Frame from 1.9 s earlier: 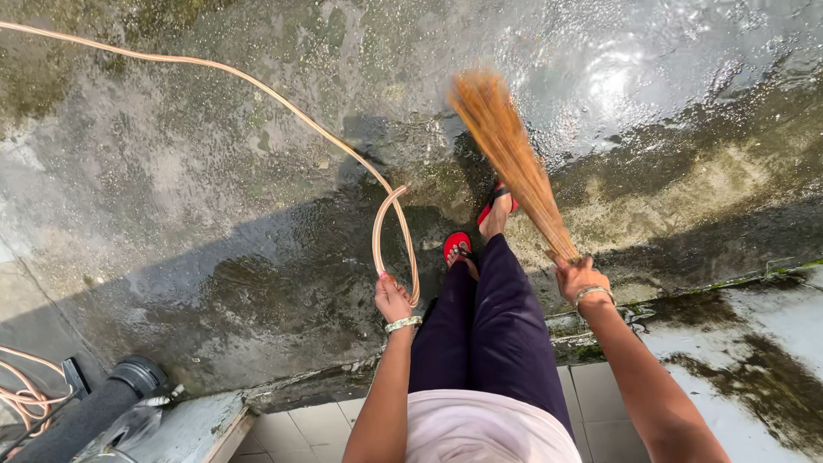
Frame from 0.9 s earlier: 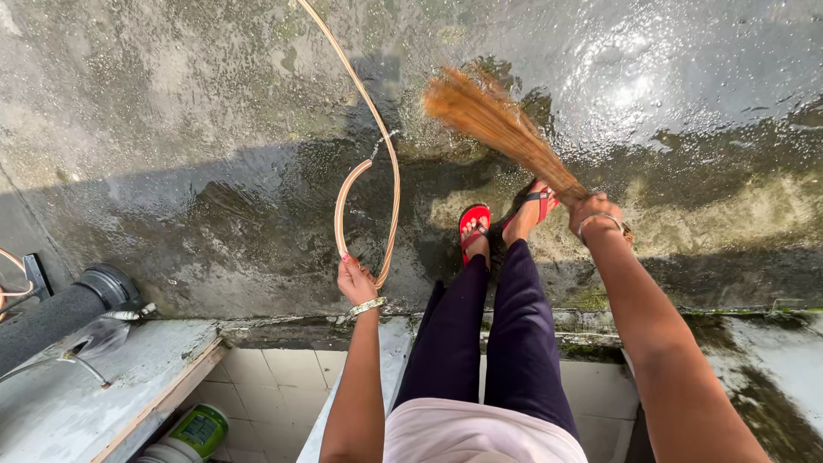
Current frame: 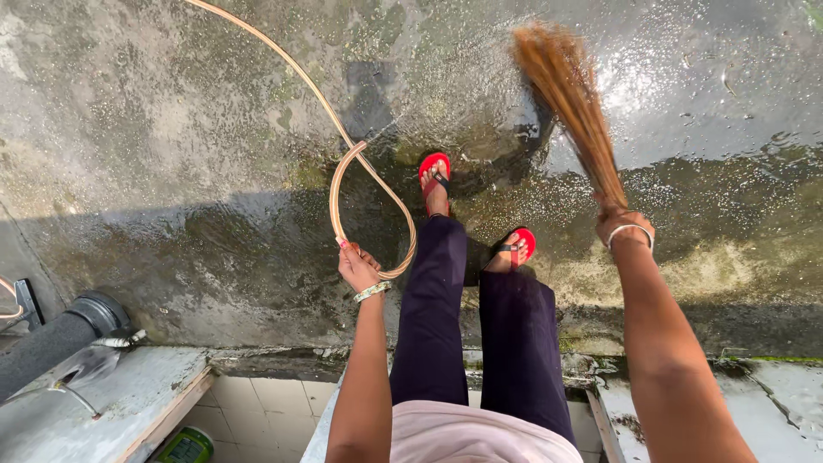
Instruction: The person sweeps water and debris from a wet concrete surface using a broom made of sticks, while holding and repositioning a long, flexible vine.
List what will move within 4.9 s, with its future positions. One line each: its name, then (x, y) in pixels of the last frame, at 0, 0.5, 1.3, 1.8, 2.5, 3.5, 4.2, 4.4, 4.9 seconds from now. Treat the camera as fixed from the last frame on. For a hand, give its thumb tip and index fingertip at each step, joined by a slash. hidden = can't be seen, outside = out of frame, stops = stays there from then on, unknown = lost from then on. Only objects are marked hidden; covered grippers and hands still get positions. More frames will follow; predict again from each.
brown stick broom: (581, 122) (451, 82) outside outside outside outside outside outside outside
long peach-colored hose: (334, 206) (321, 127) (310, 45) outside outside outside outside outside outside
left hand: (343, 242)/(358, 252) (322, 165)/(340, 178) (316, 90)/(336, 104) outside/(363, 20) outside outside outside outside (189, 12)/(216, 33)
right hand: (601, 215)/(598, 196) (495, 211)/(485, 193) (488, 128)/(489, 93) (665, 35)/(677, 14) outside outside outside outside outside

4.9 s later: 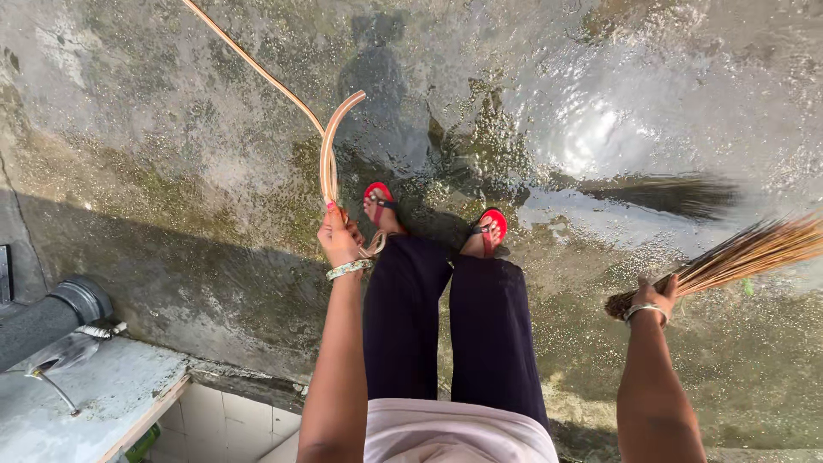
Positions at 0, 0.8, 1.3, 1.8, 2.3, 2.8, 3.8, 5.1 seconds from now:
brown stick broom: (727, 261) (506, 141) (433, 112) (456, 116) (312, 206) stops
long peach-colored hose: (325, 167) (326, 179) (306, 152) (297, 138) (297, 144) (314, 146) (304, 158) (319, 159)
left hand: (330, 206)/(344, 222) (324, 203)/(333, 214) (300, 175)/(307, 191) (290, 164)/(297, 178) (290, 168)/(299, 178) (301, 170)/(308, 186) (300, 182)/(308, 195) (318, 185)/(325, 194)
right hand: (655, 269)/(677, 264) (542, 223)/(538, 207) (431, 226)/(441, 205) (456, 192)/(463, 171) (348, 216)/(363, 194) (379, 247)/(448, 143) (365, 225)/(437, 128) (344, 176)/(405, 61)

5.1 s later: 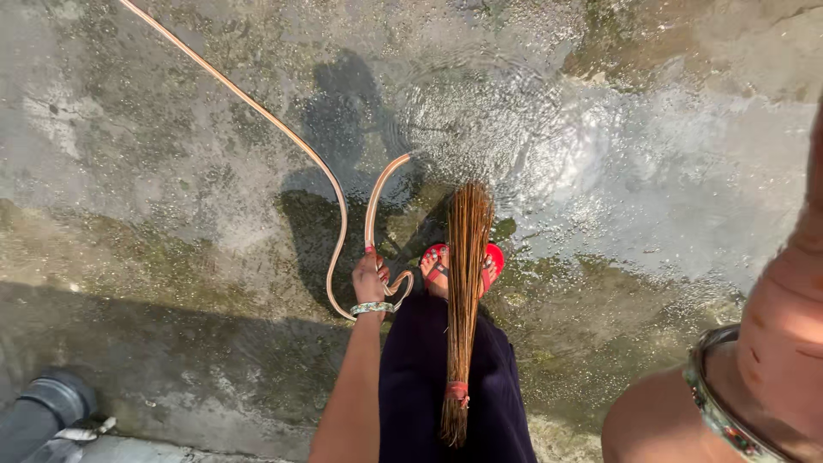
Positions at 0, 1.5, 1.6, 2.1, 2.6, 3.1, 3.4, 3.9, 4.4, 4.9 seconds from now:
brown stick broom: (463, 302) (644, 184) (572, 126) (674, 59) outside outside outside outside outside outside
long peach-colored hose: (369, 221) (368, 110) (376, 91) outside outside outside outside outside outside outside
left hand: (370, 249)/(377, 259) (355, 148)/(376, 175) (365, 129)/(387, 155) outside/(425, 20) outside outside outside outside outside outside
right hand: (796, 315)/outside (556, 250)/(586, 227) (512, 232)/(530, 205) (640, 152)/(658, 126) (558, 50)/(534, 26) outside outside outside outside outside

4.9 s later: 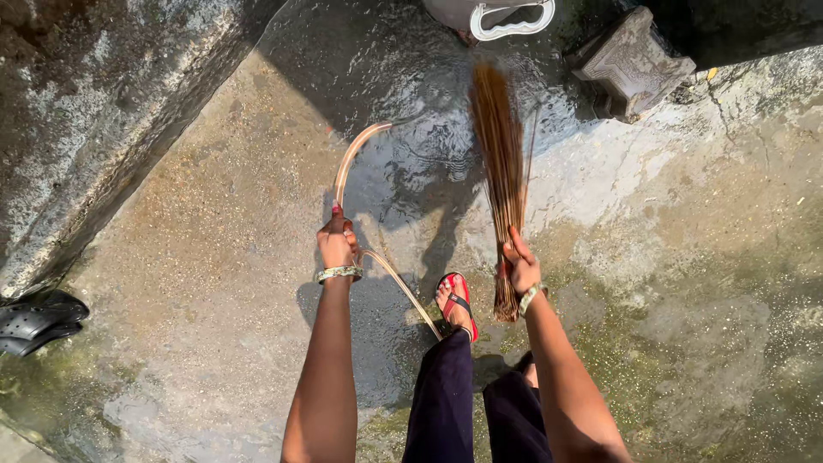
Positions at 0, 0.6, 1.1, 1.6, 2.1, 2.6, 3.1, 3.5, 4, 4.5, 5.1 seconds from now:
brown stick broom: (503, 186) (523, 192) (540, 250) (607, 277) (716, 276) (666, 273) (607, 250) (668, 242) (676, 241) (674, 245) (620, 440)
long peach-colored hose: (341, 180) (421, 164) (516, 145) (580, 139) (612, 132) (615, 66) (613, 19) (624, 57) (660, 80) (653, 109) (665, 200)
left hand: (333, 205)/(345, 230) (411, 199)/(425, 224) (508, 185)/(517, 200) (567, 177)/(570, 199) (593, 166)/(590, 192) (592, 103)/(591, 126) (589, 42)/(580, 71) (600, 74)/(591, 99) (631, 101)/(620, 125) (623, 128)/(606, 148) (634, 206)/(615, 219)
right hand: (503, 247)/(510, 225) (534, 252)/(536, 229) (577, 324)/(565, 298) (620, 369)/(618, 339) (691, 356)/(699, 328) (657, 372)/(662, 338) (594, 358)/(600, 322) (661, 304)/(655, 273) (638, 295)/(650, 268) (606, 284)/(627, 269) (527, 415)/(544, 443)

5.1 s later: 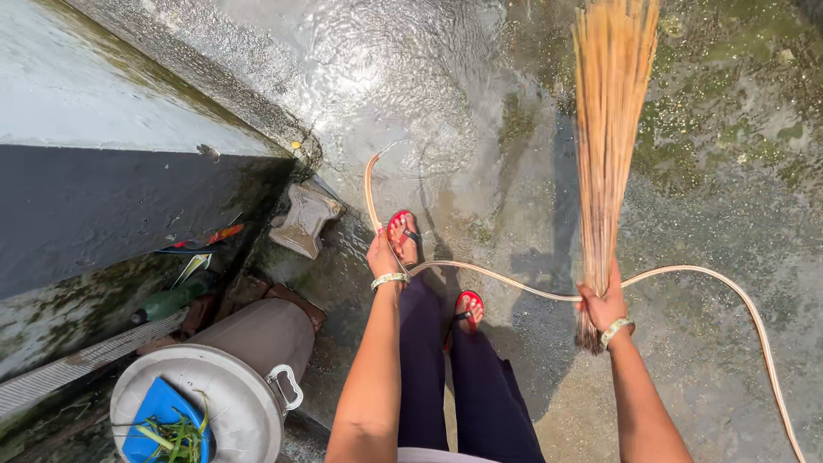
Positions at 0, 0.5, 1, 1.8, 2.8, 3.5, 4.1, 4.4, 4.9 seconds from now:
brown stick broom: (604, 174) (449, 224) (397, 114) (364, 117) (377, 46) (341, 4) (495, 158) (298, 75) (528, 200)
long peach-colored hose: (370, 206) (315, 171) (277, 123) (233, 90) (326, 51) (334, 2) (413, 84) (341, 93) (338, 103)
left hand: (380, 229)/(393, 238) (317, 192)/(330, 199) (276, 145)/(289, 156) (230, 110)/(243, 130) (324, 75)/(337, 83) (325, 24)/(333, 37) (384, 99)/(384, 104) (326, 113)/(326, 121) (332, 126)/(323, 142)
right hand: (579, 284)/(615, 253) (409, 266)/(424, 255) (406, 203)/(437, 160) (381, 195)/(397, 148) (420, 135)/(424, 87) (365, 77)/(376, 43) (457, 164)/(456, 168) (325, 159)/(344, 130) (470, 234)/(504, 232)

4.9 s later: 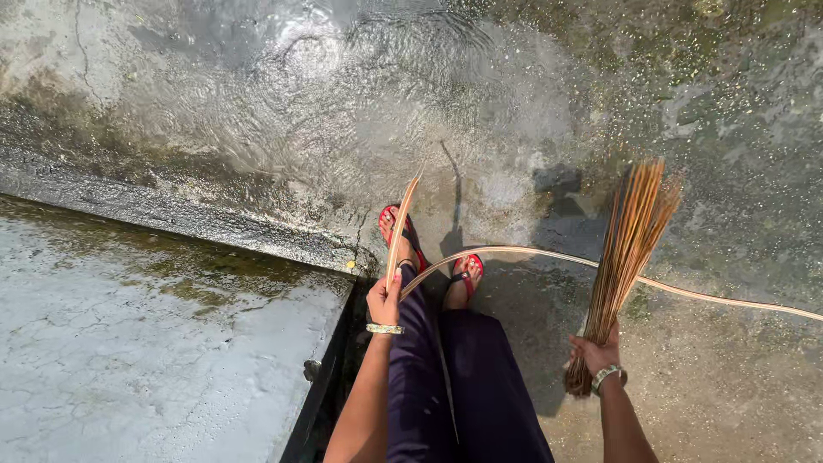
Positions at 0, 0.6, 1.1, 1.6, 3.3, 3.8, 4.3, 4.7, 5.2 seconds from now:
brown stick broom: (615, 277) (367, 192) (521, 164) (341, 110) (352, 19) outside outside outside outside
long peach-colored hose: (393, 247) (372, 218) (328, 153) (219, 121) (420, 16) outside outside outside outside
left hand: (398, 275)/(396, 291) (372, 252)/(374, 270) (331, 181)/(325, 196) (220, 147)/(217, 161) (386, 48)/(384, 42) outside outside outside outside
right hand: (568, 331)/(599, 312) (464, 276)/(452, 229) (478, 185)/(488, 189) (408, 208)/(408, 158) (424, 34)/(439, 44) (595, 107)/(643, 65) (385, 34)/(396, 4) (489, 48)/outside outside

